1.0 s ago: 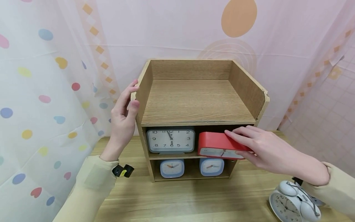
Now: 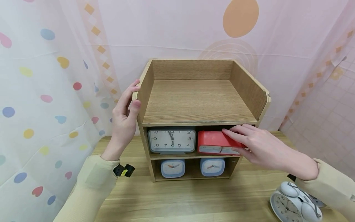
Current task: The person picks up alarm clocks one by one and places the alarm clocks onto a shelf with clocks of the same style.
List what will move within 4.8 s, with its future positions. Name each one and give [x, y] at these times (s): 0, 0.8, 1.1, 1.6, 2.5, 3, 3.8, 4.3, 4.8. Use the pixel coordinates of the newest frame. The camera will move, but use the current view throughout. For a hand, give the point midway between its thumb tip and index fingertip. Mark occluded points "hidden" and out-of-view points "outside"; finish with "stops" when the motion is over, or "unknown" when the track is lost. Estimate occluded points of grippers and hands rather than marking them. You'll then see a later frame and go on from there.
right hand: [220, 139] [221, 139] [220, 137] [222, 139] [220, 134] [219, 132] stops

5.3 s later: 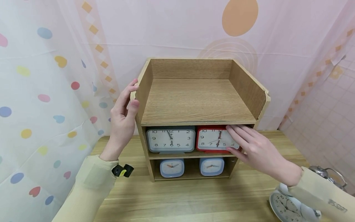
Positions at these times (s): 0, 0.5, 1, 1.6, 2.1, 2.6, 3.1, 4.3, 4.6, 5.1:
white twin-bell alarm clock: [292, 205] [292, 205] [292, 205] [292, 205] [292, 205] [292, 205] [294, 204] [276, 189] [272, 187] [268, 185]
right hand: [218, 137] [229, 148] [244, 156] [258, 169] [267, 179] [273, 185] [278, 197] [262, 178] [258, 176] [252, 175]

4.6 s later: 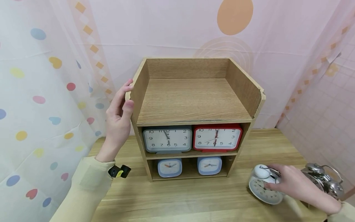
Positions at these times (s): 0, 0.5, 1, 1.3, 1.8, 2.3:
white twin-bell alarm clock: [268, 185] [264, 184] [258, 182] [253, 180] [240, 175] [228, 166]
right hand: [255, 174] [250, 174] [243, 173] [239, 171] [228, 166] [215, 156]

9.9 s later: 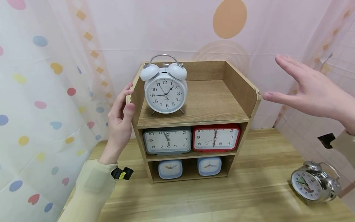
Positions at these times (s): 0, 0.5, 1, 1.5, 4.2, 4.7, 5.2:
silver twin-bell alarm clock: [313, 183] [313, 183] [313, 183] [313, 183] hidden hidden [305, 178]
right hand: [263, 76] [271, 92] [280, 115] [285, 132] unknown

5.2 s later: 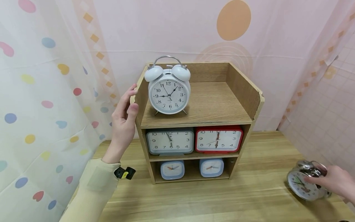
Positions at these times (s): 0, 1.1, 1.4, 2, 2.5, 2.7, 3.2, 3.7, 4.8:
silver twin-bell alarm clock: [308, 181] [286, 168] [283, 165] [281, 161] [277, 155] [275, 151] [268, 139] [262, 125] [238, 90]
right hand: [299, 173] [278, 157] [274, 157] [272, 156] [267, 148] [266, 144] [261, 133] [256, 119] [231, 82]

